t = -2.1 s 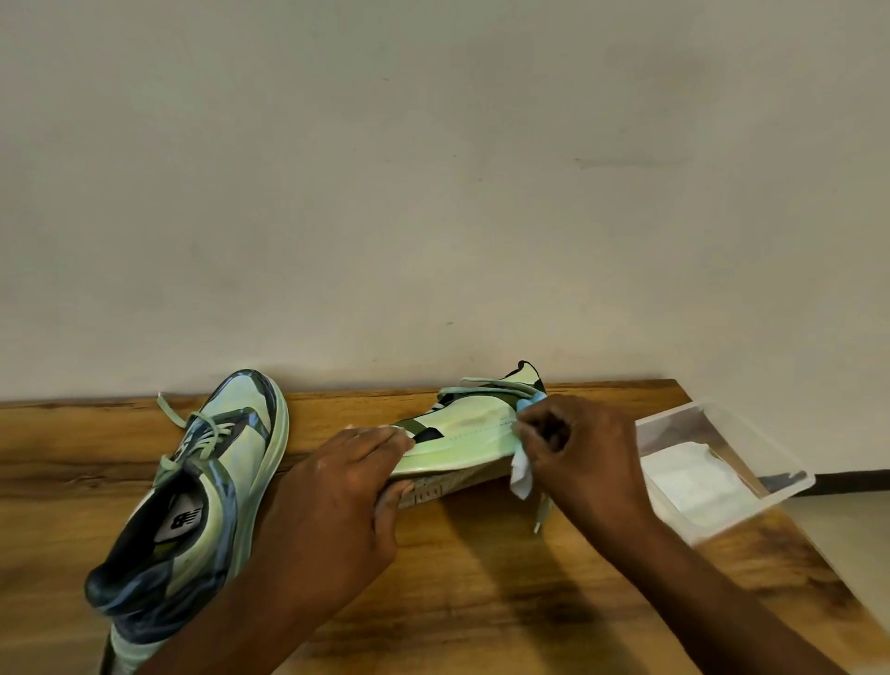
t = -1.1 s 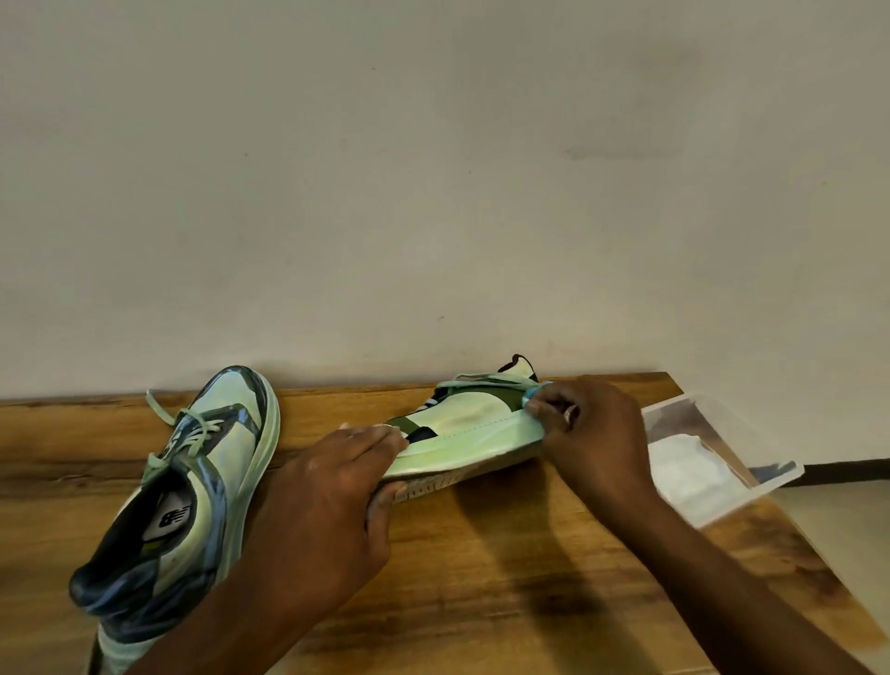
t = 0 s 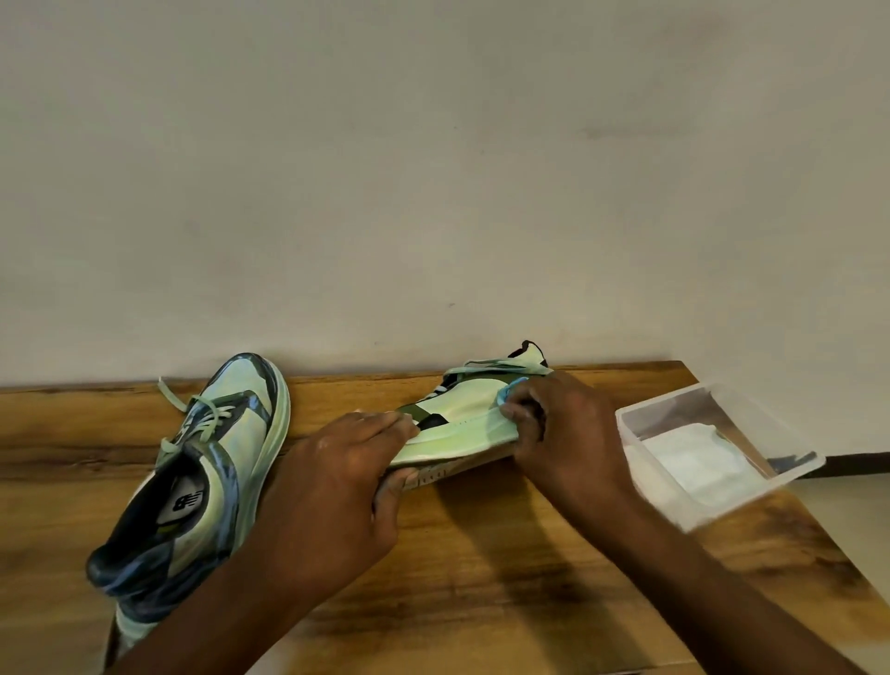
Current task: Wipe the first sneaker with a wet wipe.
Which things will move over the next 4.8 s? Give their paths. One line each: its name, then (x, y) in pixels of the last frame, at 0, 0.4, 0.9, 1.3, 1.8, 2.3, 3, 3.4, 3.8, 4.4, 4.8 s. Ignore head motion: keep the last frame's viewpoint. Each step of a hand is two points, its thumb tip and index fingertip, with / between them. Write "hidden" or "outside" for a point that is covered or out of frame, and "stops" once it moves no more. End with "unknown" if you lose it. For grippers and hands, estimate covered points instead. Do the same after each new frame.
mint and dark green sneaker: (460, 415) (463, 416) (467, 417) (461, 418) (459, 431) (456, 429) (457, 425) (456, 428) (484, 436) (483, 437) (472, 438)
blue-stained wet wipe: (513, 392) (550, 394) (576, 403) (507, 391) (524, 372) (534, 375) (572, 452) (596, 491) (565, 476) (569, 459) (552, 489)
left hand: (400, 483)/(413, 432) (403, 481)/(411, 430) (403, 483)/(413, 432) (405, 483)/(413, 434) (419, 504)/(426, 453) (419, 509)/(424, 452) (369, 471)/(386, 431) (408, 469)/(384, 405) (527, 502)/(441, 389) (551, 487)/(439, 388) (538, 481)/(441, 391)
right hand: (511, 408)/(504, 403) (548, 399)/(544, 388) (585, 404)/(582, 397) (507, 413)/(500, 408) (531, 381)/(527, 374) (531, 390)/(530, 380) (584, 457)/(583, 447) (604, 480)/(611, 479) (569, 481)/(569, 467) (571, 477)/(572, 465) (550, 511)/(551, 490)

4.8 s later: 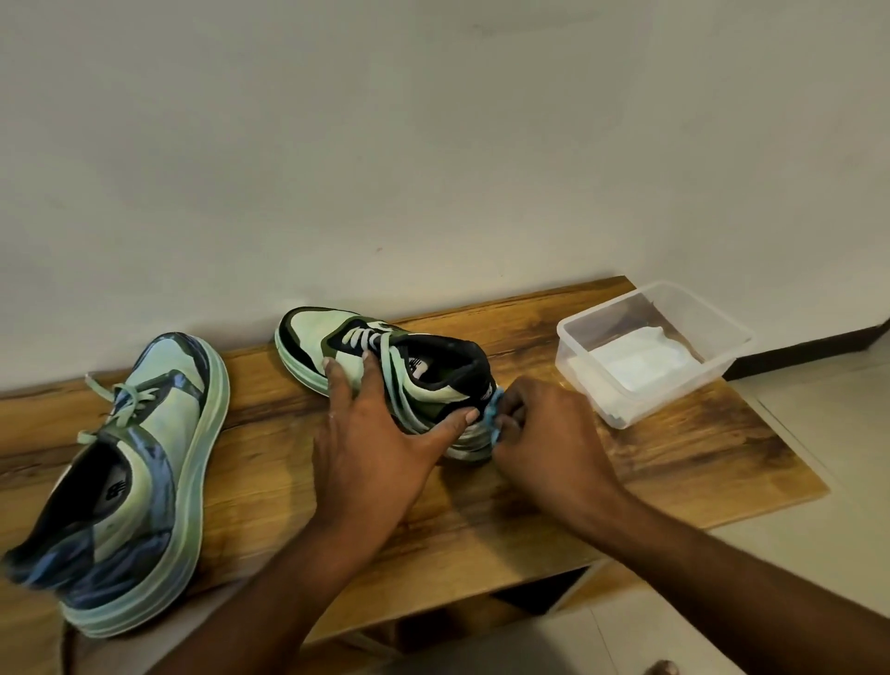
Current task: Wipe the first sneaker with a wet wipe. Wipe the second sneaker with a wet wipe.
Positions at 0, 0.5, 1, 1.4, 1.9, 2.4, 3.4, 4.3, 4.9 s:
mint and dark green sneaker: (392, 376) (386, 376) (388, 369) (390, 378) (456, 391) (476, 454) (496, 381) stops
mint sneaker with blue stains: (128, 476) (128, 476) (128, 476) (128, 476) (128, 476) (128, 476) (130, 482) (311, 440) (307, 425)
blue-stained wet wipe: (494, 415) (481, 410) (438, 390) (449, 352) (430, 328) (354, 332) (272, 402) (351, 394) (311, 394)
left hand: (474, 409)/(371, 337) (470, 419)/(360, 338) (442, 434)/(359, 336) (470, 429)/(370, 346) (501, 488)/(452, 346) (492, 491)/(480, 391) (177, 440)/(111, 456) (325, 425)/(284, 379) (271, 416)/(262, 395)
right hand: (494, 435)/(491, 416) (486, 402)/(479, 390) (439, 428)/(432, 419) (451, 366)/(458, 360) (427, 336)/(439, 324) (356, 352)/(369, 304) (284, 406)/(270, 388) (356, 397)/(355, 373) (322, 411)/(314, 384)

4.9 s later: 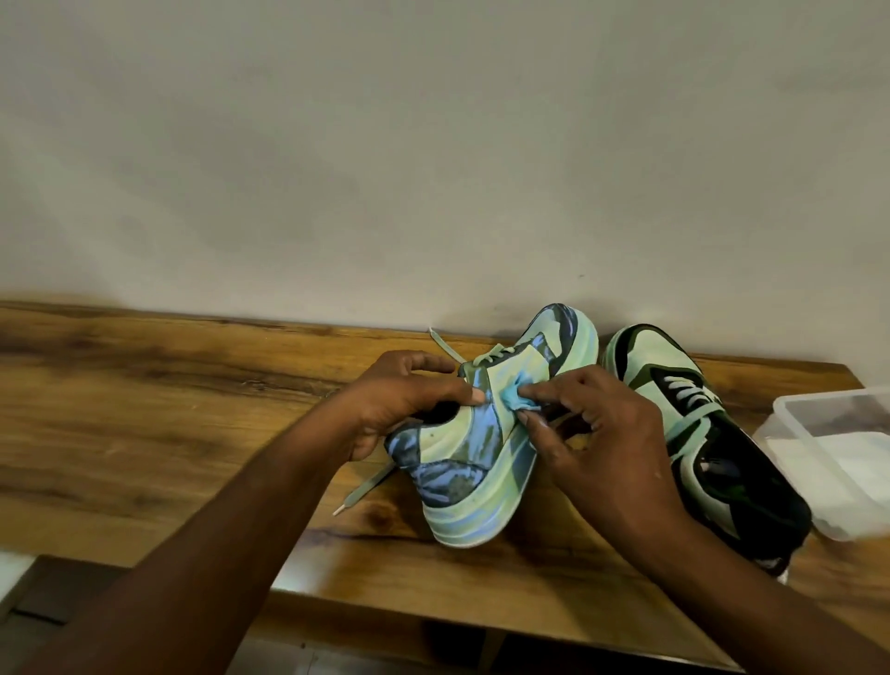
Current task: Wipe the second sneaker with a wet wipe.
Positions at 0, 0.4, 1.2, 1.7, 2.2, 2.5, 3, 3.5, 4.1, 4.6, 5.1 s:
mint sneaker with blue stains: (494, 422) (477, 409) (501, 392) (494, 384) stops
blue-stained wet wipe: (521, 397) (489, 378) (457, 387) (470, 359) (457, 376) (465, 360) (447, 374) (437, 393) (461, 358) (430, 372) (419, 386)
left hand: (480, 405)/(462, 383) (484, 449)/(389, 358) (453, 491)/(441, 352) (444, 464)/(411, 338) (445, 459)/(413, 339) (446, 464)/(419, 341) (442, 463)/(421, 343) (443, 466)/(421, 344) (447, 466)/(424, 344) (441, 467)/(415, 340) (440, 467)/(415, 338)
right hand: (527, 416)/(527, 389) (499, 399)/(497, 369) (473, 405)/(471, 376) (478, 378)/(480, 352) (453, 398)/(462, 360) (476, 375)/(476, 349) (455, 393)/(450, 368) (446, 417)/(438, 392) (468, 378)/(461, 356) (441, 402)/(428, 376) (425, 428)/(409, 408)

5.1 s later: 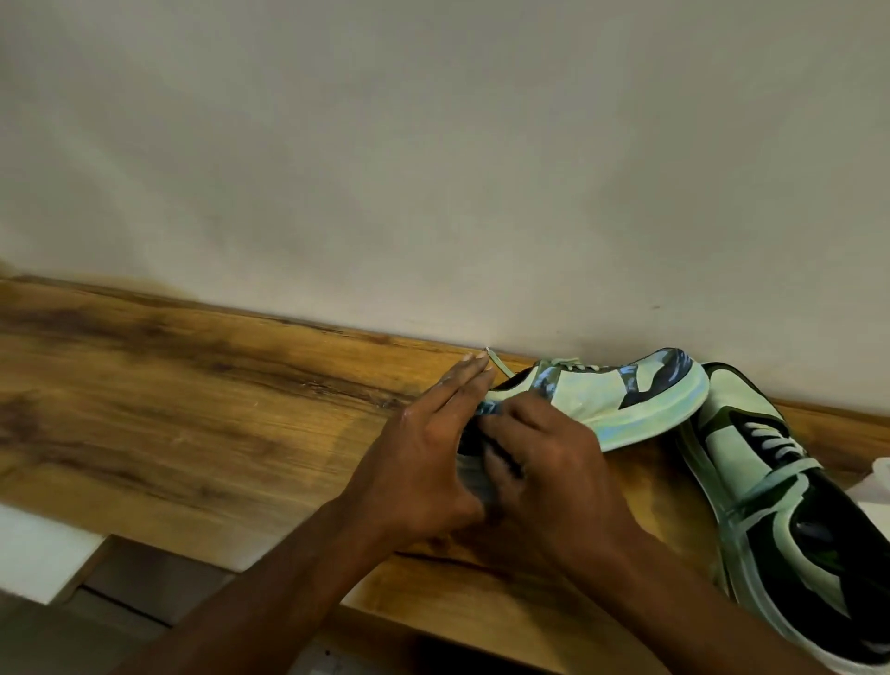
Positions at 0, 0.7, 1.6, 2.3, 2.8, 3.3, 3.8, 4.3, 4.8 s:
mint sneaker with blue stains: (567, 409) (563, 413) (576, 417) (575, 422) (575, 419) (574, 419) (570, 421) (572, 423) (574, 428)
blue-stained wet wipe: (489, 409) (542, 386) (517, 404) (552, 384) (522, 405) (514, 426) (554, 391) (551, 385) (544, 403)
left hand: (506, 495)/(487, 359) (516, 504)/(501, 366) (504, 505)/(507, 372) (503, 500)/(508, 383) (504, 502)/(507, 383) (504, 507)/(505, 381) (508, 505)/(511, 383) (509, 509)/(513, 387) (506, 505)/(515, 396)
right hand: (492, 453)/(478, 431) (546, 408)/(540, 388) (524, 438)/(516, 420) (558, 415)/(551, 396) (526, 442)/(516, 425) (522, 462)/(520, 446) (558, 424)/(554, 412) (553, 418)/(545, 401) (551, 430)/(544, 413)

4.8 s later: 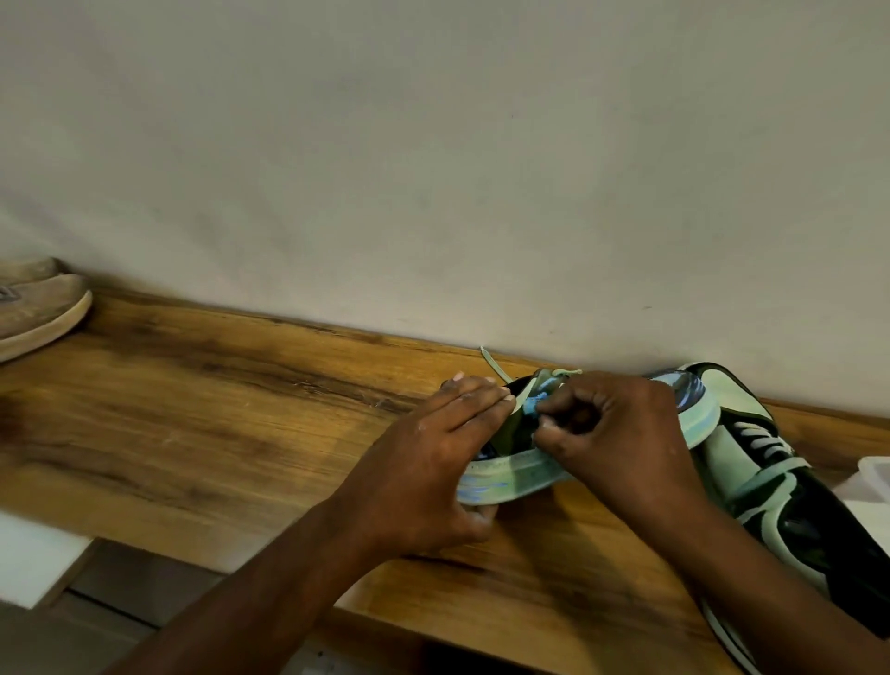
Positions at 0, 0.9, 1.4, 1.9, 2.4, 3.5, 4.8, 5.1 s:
mint sneaker with blue stains: (565, 427) (560, 431) (560, 434) (553, 429) (552, 423) (551, 423) (555, 425) (527, 422)
blue-stained wet wipe: (535, 402) (556, 378) (529, 385) (545, 408) (572, 391) (557, 409) (527, 431) (568, 440)
left hand: (497, 504)/(507, 396) (494, 503)/(509, 396) (494, 506)/(513, 401) (494, 499)/(505, 390) (491, 496)/(501, 387) (494, 501)/(501, 387) (489, 505)/(505, 390) (442, 494)/(474, 383)
right hand: (542, 430)/(535, 412) (570, 382)/(555, 369) (545, 402)/(536, 392) (561, 427)/(553, 417) (581, 410)/(575, 392) (564, 434)/(565, 424) (541, 426)/(534, 420) (583, 436)/(577, 430)

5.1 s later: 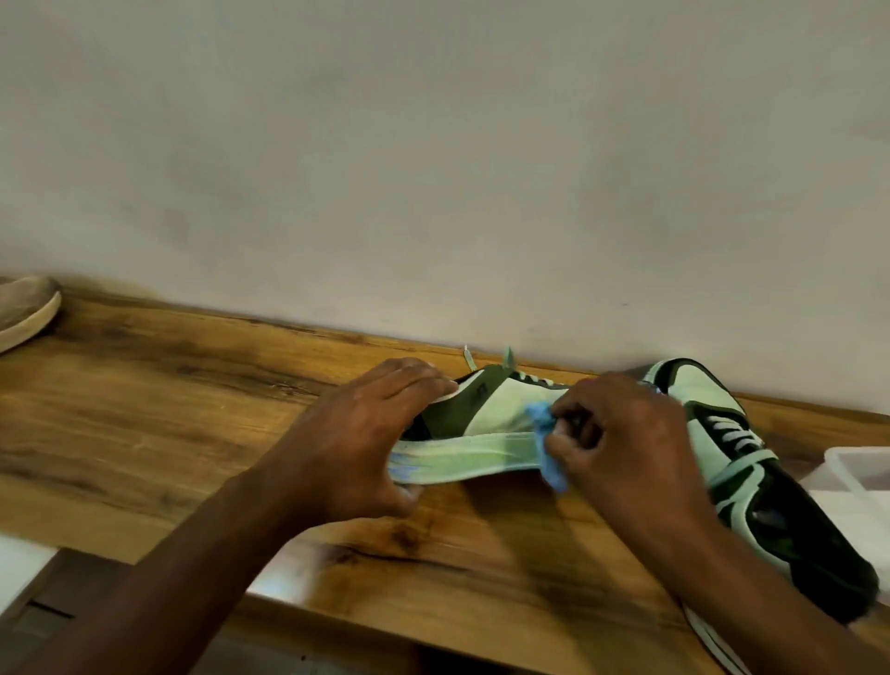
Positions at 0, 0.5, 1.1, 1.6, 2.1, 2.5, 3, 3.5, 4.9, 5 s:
mint sneaker with blue stains: (506, 420) (514, 440) (516, 432) (514, 434) (513, 434) (509, 434) (508, 432) (508, 434) (494, 437) (493, 440)
blue-stained wet wipe: (547, 438) (562, 462) (571, 446) (540, 418) (535, 468) (534, 464) (586, 445) (568, 461) (583, 444) (586, 446)
left hand: (422, 494)/(454, 382) (484, 506)/(530, 409) (508, 469)/(525, 415) (519, 461)/(534, 400) (513, 471)/(526, 395) (502, 479)/(520, 415) (518, 474)/(523, 428) (521, 473)/(525, 427) (510, 480)/(504, 454) (510, 485)/(505, 457)
right hand: (562, 433)/(556, 428) (574, 468)/(569, 456) (580, 438)/(578, 420) (552, 432)/(539, 423) (546, 439)/(532, 448) (546, 458)/(532, 447) (601, 444)/(600, 436) (577, 477)/(587, 471) (594, 438)/(589, 439) (598, 432)/(593, 427)

